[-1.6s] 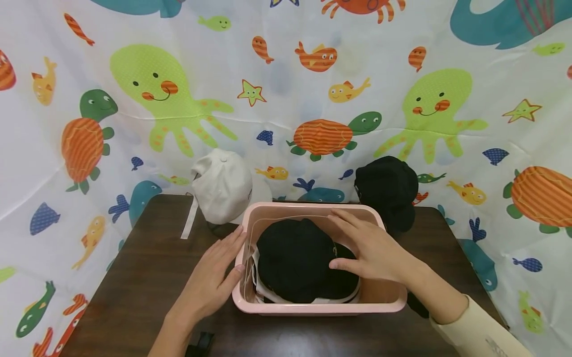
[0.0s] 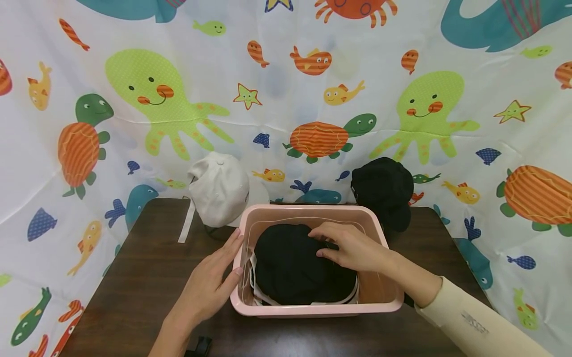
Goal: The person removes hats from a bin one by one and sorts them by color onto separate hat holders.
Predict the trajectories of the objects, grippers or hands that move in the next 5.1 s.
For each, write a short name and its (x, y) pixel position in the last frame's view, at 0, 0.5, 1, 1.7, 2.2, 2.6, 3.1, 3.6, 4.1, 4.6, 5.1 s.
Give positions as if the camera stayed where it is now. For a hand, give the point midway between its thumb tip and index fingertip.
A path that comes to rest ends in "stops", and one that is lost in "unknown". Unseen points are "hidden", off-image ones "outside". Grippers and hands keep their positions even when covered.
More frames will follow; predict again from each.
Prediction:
black baseball cap: (302, 265) (301, 266) (305, 263) (312, 253) (314, 246) (320, 236) (339, 222) (366, 200) (390, 186) (404, 176) (406, 176)
right hand: (309, 248) (311, 249) (318, 244) (329, 232) (333, 224) (341, 213) (363, 200) (392, 177) (418, 161) (430, 148) (429, 151)

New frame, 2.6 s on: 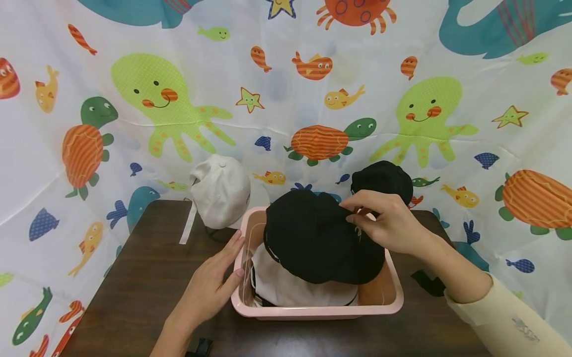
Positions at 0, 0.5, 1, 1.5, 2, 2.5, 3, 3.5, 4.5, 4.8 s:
black baseball cap: (321, 237) (340, 223) (366, 202) (390, 189) (403, 178) (405, 179) (402, 182) (396, 187) (388, 190) (386, 192)
right hand: (342, 215) (364, 202) (391, 179) (417, 164) (428, 152) (428, 155) (425, 160) (416, 165) (411, 173) (409, 173)

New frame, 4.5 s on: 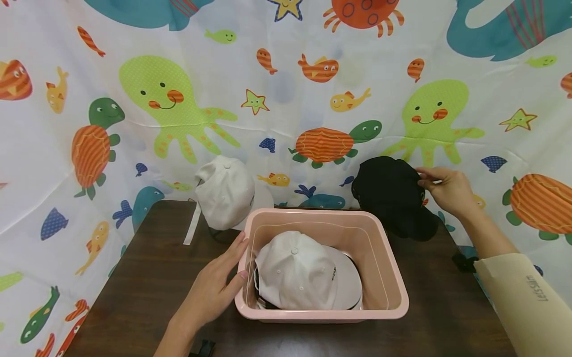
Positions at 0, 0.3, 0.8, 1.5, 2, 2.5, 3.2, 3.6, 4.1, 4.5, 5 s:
right hand: (416, 175) (414, 176) (415, 180) (421, 174) (418, 173) (407, 181) (382, 202) (366, 215) (344, 233) (330, 243) (320, 252)

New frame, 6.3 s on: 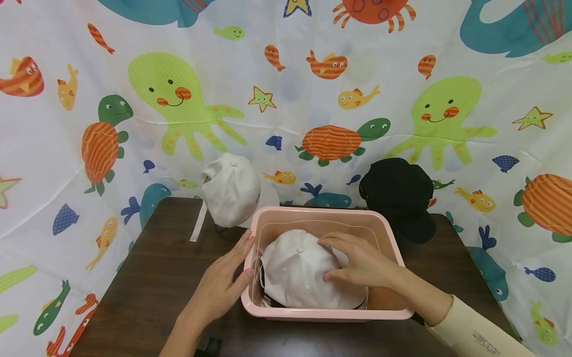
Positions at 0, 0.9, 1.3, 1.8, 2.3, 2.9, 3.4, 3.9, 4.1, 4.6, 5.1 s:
white baseball cap: (309, 271) (310, 272) (310, 271) (313, 269) (316, 267) (321, 262) (325, 255) (325, 244) (325, 238) (319, 224) (310, 203)
right hand: (315, 262) (320, 261) (323, 259) (326, 256) (333, 250) (339, 237) (341, 228) (344, 216) (344, 210) (339, 193) (329, 171)

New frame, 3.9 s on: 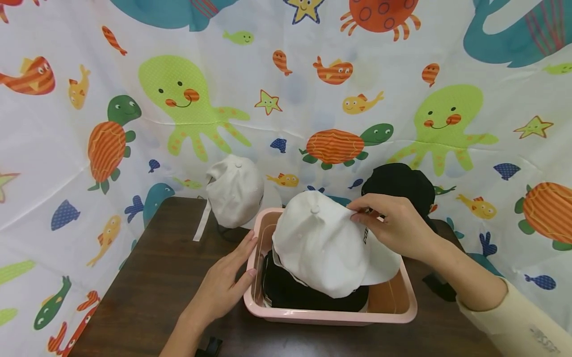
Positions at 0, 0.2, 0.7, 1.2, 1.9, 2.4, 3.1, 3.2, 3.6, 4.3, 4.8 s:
white baseball cap: (329, 245) (329, 239) (324, 225) (315, 205) (293, 180) (278, 163) (257, 157) (255, 159) (246, 167) (242, 179) (240, 182)
right hand: (348, 219) (348, 212) (343, 195) (333, 174) (312, 150) (298, 134) (274, 127) (271, 130) (261, 139) (254, 152) (251, 153)

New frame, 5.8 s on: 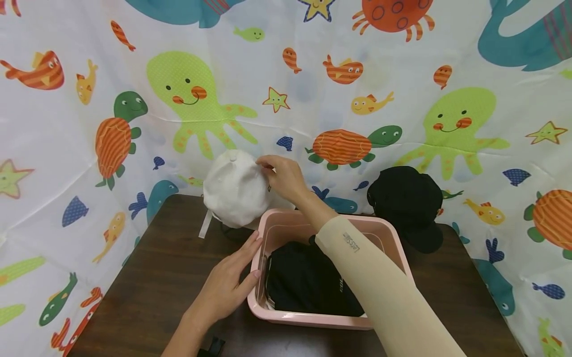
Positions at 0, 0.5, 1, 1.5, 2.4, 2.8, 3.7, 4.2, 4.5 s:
right hand: (255, 166) (257, 169) (260, 173) (273, 171) (305, 177) (315, 190) (331, 232) (332, 246) (330, 251)

